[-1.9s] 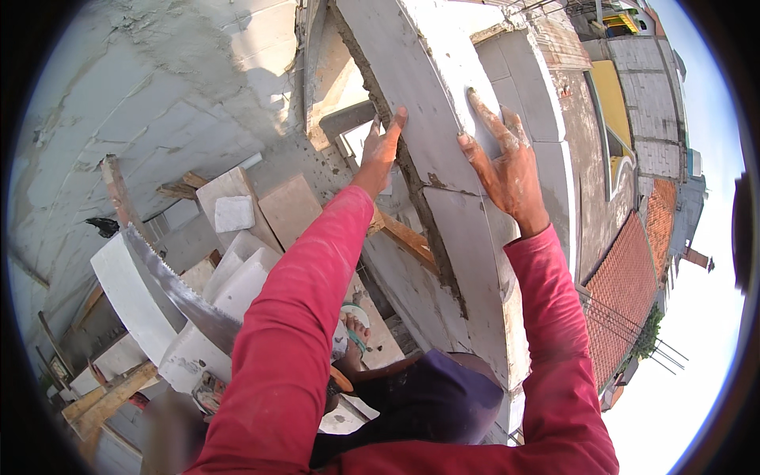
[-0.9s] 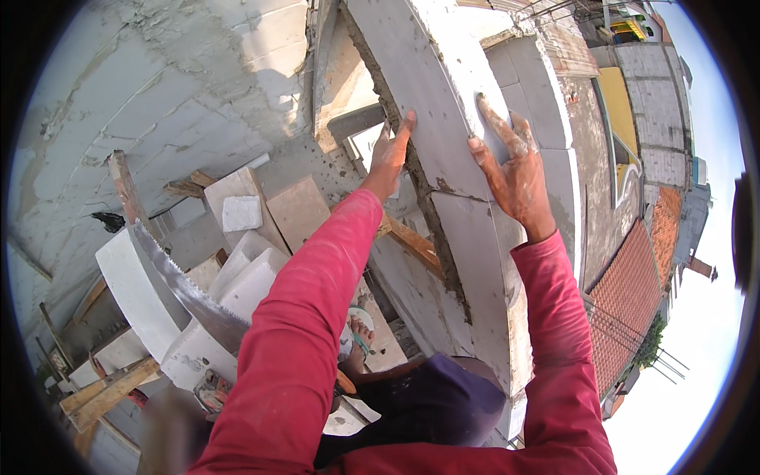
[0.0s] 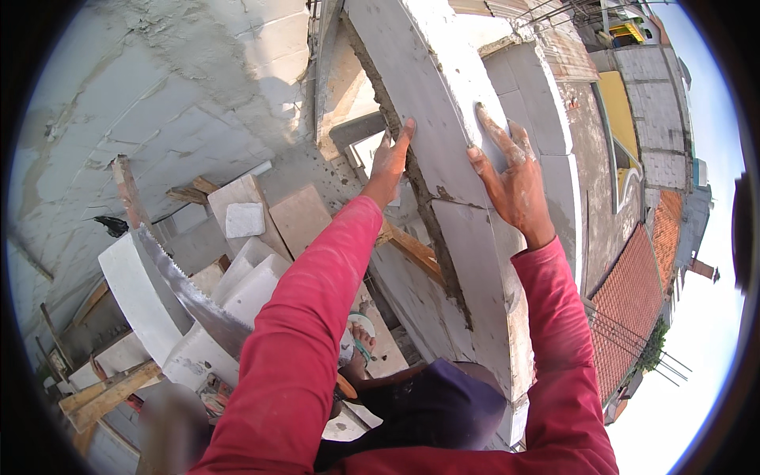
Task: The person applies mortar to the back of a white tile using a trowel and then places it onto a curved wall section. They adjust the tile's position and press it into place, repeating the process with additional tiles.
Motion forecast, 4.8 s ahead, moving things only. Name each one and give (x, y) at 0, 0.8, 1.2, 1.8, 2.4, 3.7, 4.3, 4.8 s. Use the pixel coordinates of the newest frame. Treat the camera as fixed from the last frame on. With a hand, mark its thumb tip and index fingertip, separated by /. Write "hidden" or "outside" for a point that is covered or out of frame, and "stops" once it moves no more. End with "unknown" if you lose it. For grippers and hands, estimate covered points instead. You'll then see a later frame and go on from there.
white concrete block: (435, 93) (434, 94) (435, 93) (432, 93) (437, 100) (440, 104) (440, 126) (444, 124)
left hand: (412, 122)/(386, 137) (403, 119)/(387, 131) (403, 118)/(390, 132) (403, 119)/(391, 131) (409, 121)/(388, 130) (411, 121)/(394, 134) (407, 121)/(400, 134) (407, 121)/(404, 134)
right hand: (473, 152)/(482, 110) (415, 27)/outside (417, 26)/outside (418, 27)/outside (431, 54)/(433, 18) (481, 141)/(491, 97) (472, 151)/(489, 100) (466, 151)/(484, 104)

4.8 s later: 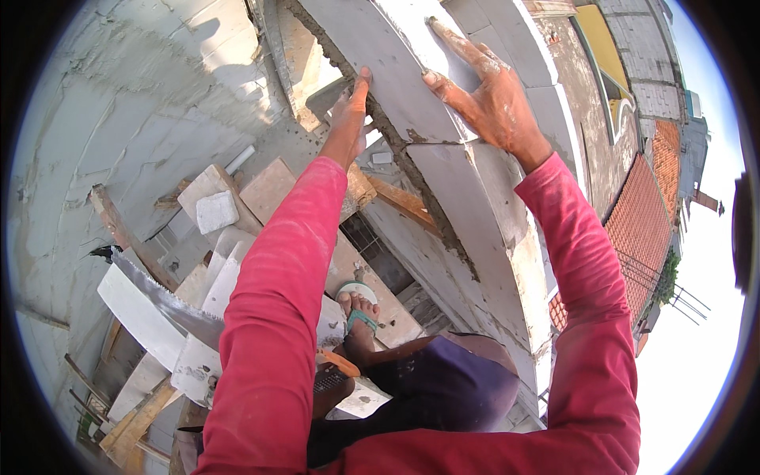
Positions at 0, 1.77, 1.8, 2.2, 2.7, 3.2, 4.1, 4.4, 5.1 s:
white concrete block: (404, 62) (393, 47) (392, 46) (379, 34) (364, 14) (364, 14) (384, 21) stops
left hand: (362, 68)/(367, 83) (367, 74)/(358, 94) (367, 74)/(359, 93) (368, 72)/(345, 91) (375, 134)/(356, 147) (399, 93)/(385, 89) (393, 77)/(394, 86) (395, 79)/(399, 89) (416, 112)/(417, 110)
right hand: (427, 82)/(439, 27) (430, 82)/(439, 32) (430, 82)/(439, 31) (439, 110)/(452, 43) (481, 143)/(491, 129) (448, 176)/(450, 163) (376, 19)/outside (376, 17)/outside (380, 9)/outside

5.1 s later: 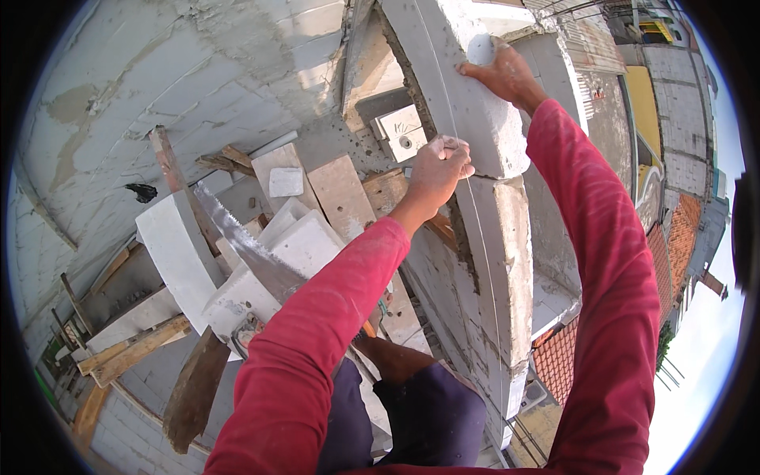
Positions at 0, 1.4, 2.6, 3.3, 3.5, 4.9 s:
white concrete block: (458, 78) (453, 66) (457, 60) (469, 68) (464, 65) (614, 211)
left hand: (466, 152)/(466, 150) (472, 133)/(473, 135) (469, 110)/(463, 110) (472, 106)/(466, 101) (451, 84)/(441, 82) (478, 234)/(463, 230)
right hand: (458, 67)/(485, 50) (458, 65)/(500, 42) (467, 62)/(506, 45) (472, 61)/(510, 38) (470, 61)/(509, 39) (661, 256)/(680, 199)

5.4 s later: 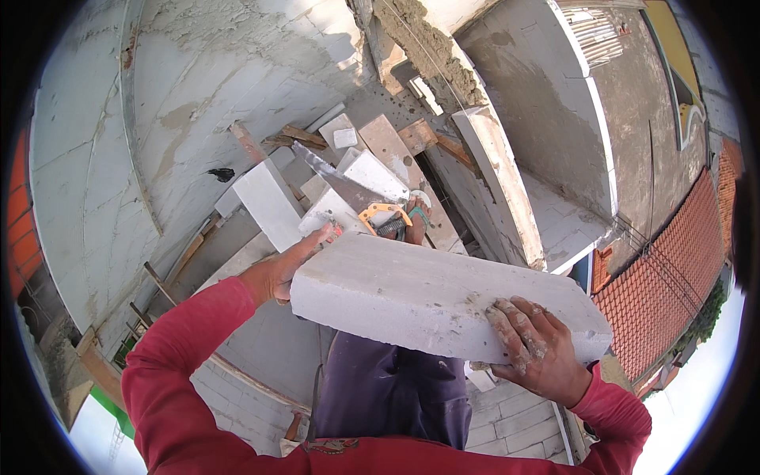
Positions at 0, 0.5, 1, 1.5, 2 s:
white concrete block: (442, 299) (335, 315) (343, 279) (446, 276) (473, 278)
mortar trowel: hidden (463, 321) (463, 321) (449, 318) (466, 347)
left hand: (327, 226)/(348, 250) (251, 383)/(232, 339) (301, 373)/(190, 303) (452, 367)/(440, 306) (440, 321)/(475, 284)
right hand: (497, 359)/(494, 311) (408, 336)/(401, 320) (465, 335)/(466, 333) (444, 341)/(450, 340) (455, 366)/(463, 362)

